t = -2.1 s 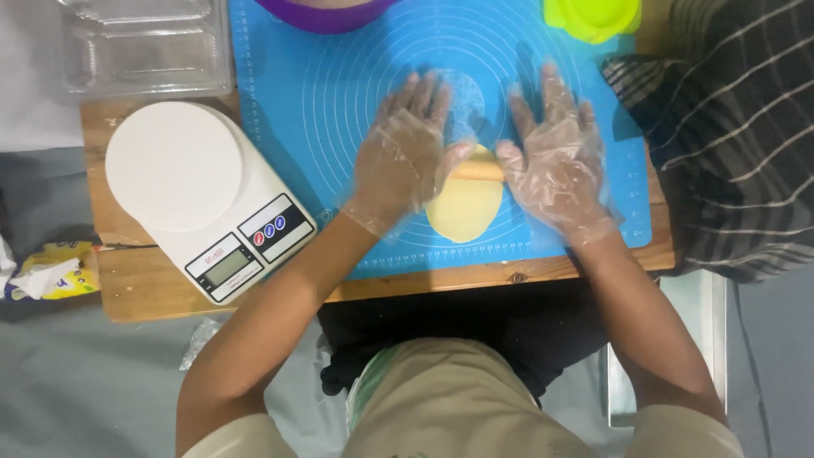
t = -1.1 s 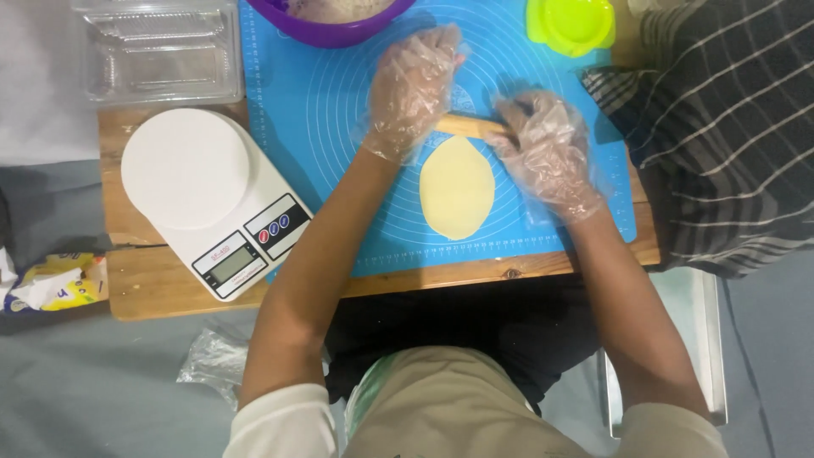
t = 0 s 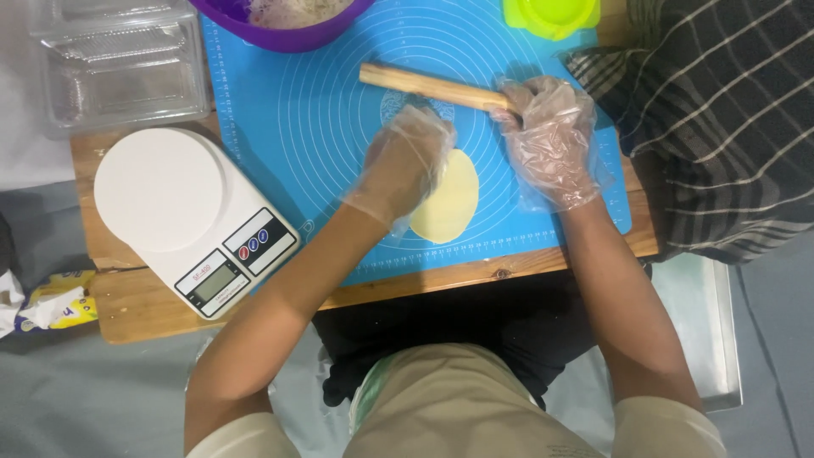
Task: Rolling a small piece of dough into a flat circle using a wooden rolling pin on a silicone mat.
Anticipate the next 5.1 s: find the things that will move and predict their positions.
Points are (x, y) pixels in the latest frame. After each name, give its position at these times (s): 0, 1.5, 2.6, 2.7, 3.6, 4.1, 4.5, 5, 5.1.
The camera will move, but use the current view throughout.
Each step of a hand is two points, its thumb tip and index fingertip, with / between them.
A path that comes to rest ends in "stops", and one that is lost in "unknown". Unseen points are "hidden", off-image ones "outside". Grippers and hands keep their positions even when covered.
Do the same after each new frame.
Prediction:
wooden rolling pin: (448, 92) (449, 93) (460, 165) (459, 195) (471, 149) (465, 163) (458, 180) (448, 208) (448, 212)
left hand: (427, 130)/(411, 140) (477, 237)/(470, 173) (421, 199)/(401, 167) (421, 185)/(407, 141) (451, 77)/(417, 27) (444, 106)/(407, 52) (426, 138)/(395, 94) (410, 203)/(388, 151) (411, 208)/(388, 155)
right hand: (487, 104)/(499, 79) (490, 100)/(492, 80) (501, 188)/(510, 161) (490, 199)/(500, 179) (505, 107)/(515, 57) (500, 135)/(513, 87) (503, 171)/(496, 131) (488, 216)/(491, 173) (489, 221)/(492, 175)

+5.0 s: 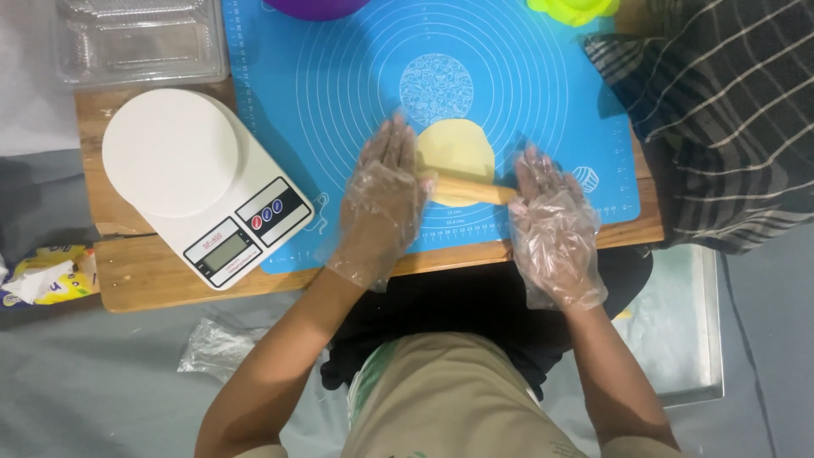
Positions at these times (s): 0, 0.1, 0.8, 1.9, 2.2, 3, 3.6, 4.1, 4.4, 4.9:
wooden rolling pin: (468, 190) (469, 193) (463, 211) (487, 135) (478, 160) (466, 211) (503, 251) (628, 215) (630, 212) (635, 211)
flat pale yellow dough: (454, 162) (454, 162) (454, 162) (454, 162) (454, 162) (454, 162) (454, 162) (455, 169) (455, 167) (487, 165)
left hand: (432, 182)/(411, 129) (432, 187)/(410, 133) (436, 231)/(404, 174) (463, 47)/(421, 5) (455, 116)/(414, 64) (440, 219)/(403, 160) (410, 164)/(389, 160) (419, 157)/(404, 161) (419, 156)/(412, 160) (466, 151)/(460, 165)
right hand: (508, 198)/(512, 157) (509, 203)/(514, 158) (507, 248)/(519, 185) (531, 92)/(535, 46) (524, 144)/(526, 101) (517, 212)/(522, 176) (540, 271)/(547, 246) (622, 253)/(621, 251) (623, 256)/(634, 246) (627, 253)/(630, 250)

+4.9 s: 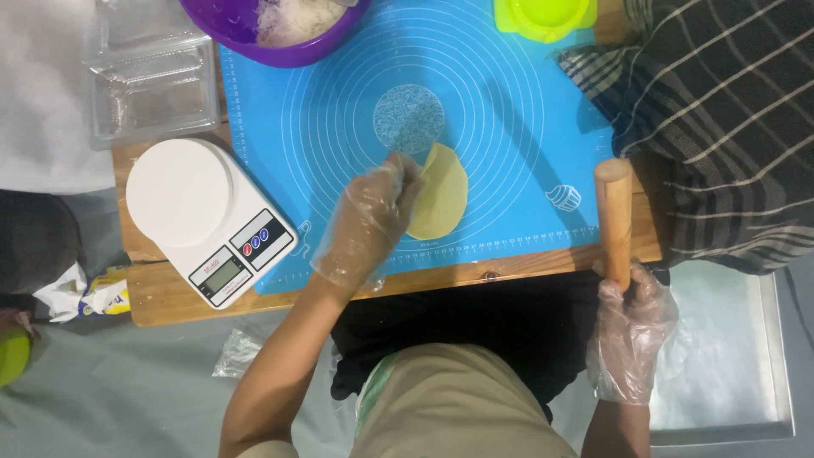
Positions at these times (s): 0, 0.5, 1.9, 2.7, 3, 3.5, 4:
wooden rolling pin: (616, 230) (617, 230) (586, 222) (562, 222) (501, 198) (445, 215) (456, 184)
flat pale yellow dough: (436, 193) (473, 223) (436, 199) stops
left hand: (421, 179)/(417, 193) (475, 215)/(463, 238) (417, 188)/(406, 203) (434, 234)/(439, 180) (380, 198)/(361, 153) (426, 197)/(400, 143) (432, 124)/(397, 73)
right hand: (606, 275)/(614, 271) (607, 278)/(619, 271) (580, 271)/(591, 259) (574, 260)/(587, 249) (530, 228)/(570, 221) (465, 197)/(468, 167) (491, 132)/(501, 77)

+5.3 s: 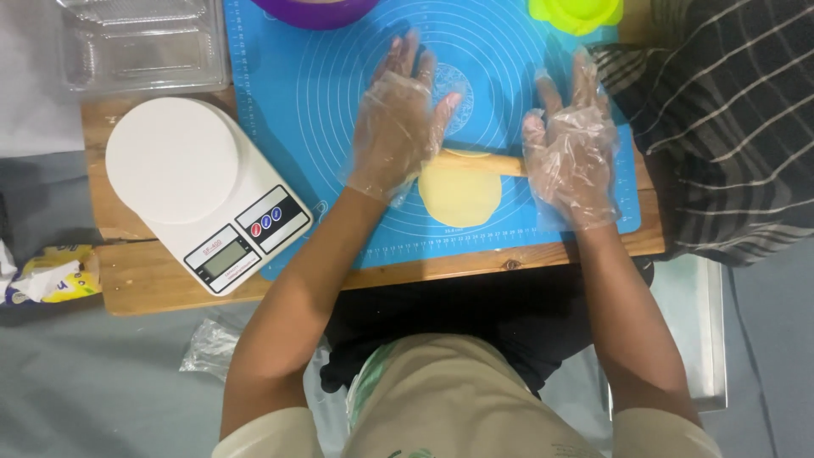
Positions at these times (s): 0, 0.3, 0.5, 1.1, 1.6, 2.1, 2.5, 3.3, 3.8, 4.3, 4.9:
wooden rolling pin: (483, 162) (482, 154) (486, 141) (484, 133) (479, 183) (475, 179) (477, 166) (488, 151) (489, 146) (482, 134) (499, 203)
left hand: (462, 96)/(429, 49) (465, 72)/(432, 33) (468, 40)/(434, 18) (472, 15)/(404, 12) (452, 112)/(435, 106) (474, 105)/(447, 54) (486, 75)/(451, 26) (510, 32)/outside (490, 45)/(461, 64) (464, 92)/(434, 95) (488, 176)/(472, 106)
right hand: (523, 119)/(528, 86) (529, 97)/(541, 54) (550, 75)/(589, 17) (497, 145)/(503, 120) (506, 186)/(499, 171) (496, 185)/(507, 133) (511, 163)/(515, 110) (525, 120)/(541, 71) (520, 112)/(541, 76) (503, 133)/(535, 126) (526, 181)/(539, 156)

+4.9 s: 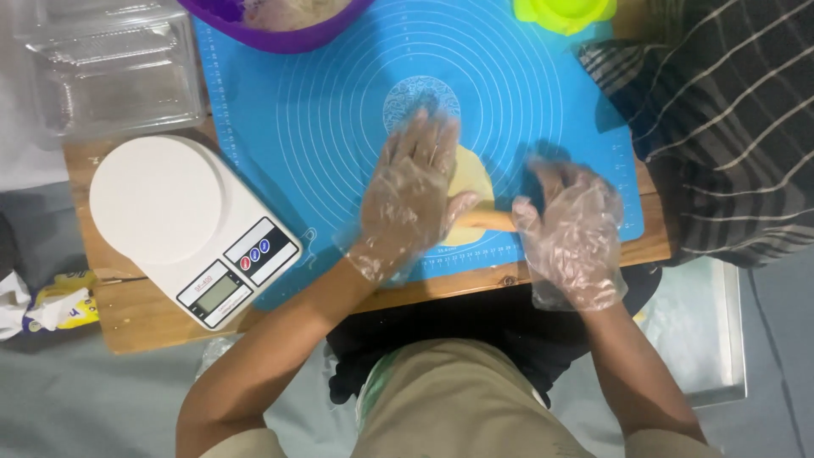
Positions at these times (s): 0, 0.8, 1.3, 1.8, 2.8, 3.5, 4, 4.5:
wooden rolling pin: (491, 219) (506, 161) (505, 152) (495, 141) (479, 194) (484, 216) (470, 242) (467, 257)
left hand: (478, 192)/(457, 119) (510, 56)/outside (497, 27)/outside (483, 91)/(468, 25) (455, 200)/(438, 131) (462, 138)/(428, 79) (442, 194)/(416, 130) (430, 230)/(399, 173)
right hand: (517, 197)/(531, 167) (579, 81)/(608, 32) (572, 72)/(603, 16) (529, 108)/(553, 47) (503, 210)/(521, 159) (568, 176)/(575, 122) (538, 234)/(529, 183) (488, 255)/(503, 209)

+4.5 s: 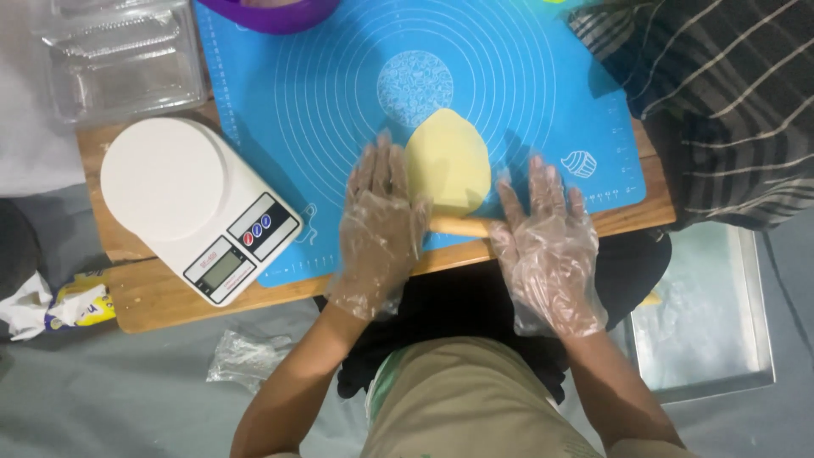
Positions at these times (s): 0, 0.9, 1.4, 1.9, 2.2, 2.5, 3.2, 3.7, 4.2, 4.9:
wooden rolling pin: (466, 226) (478, 149) (468, 201) (468, 129) (467, 155) (486, 200) (476, 126) (484, 120) (481, 115) (468, 101)
left hand: (428, 201)/(395, 146) (446, 52)/outside (454, 200)/(417, 130) (443, 44)/outside (448, 108)/(397, 42) (458, 231)/(428, 163) (430, 65)/(381, 4) (453, 95)/(424, 26) (444, 87)/(410, 25) (434, 54)/(401, 2)
right hand: (486, 223)/(500, 179) (543, 74)/outside (485, 192)/(492, 131) (504, 44)/outside (544, 52)/(508, 14) (508, 124)/(480, 76) (482, 72)/(456, 16) (475, 77)/(486, 15) (472, 67)/(476, 26) (495, 38)/outside

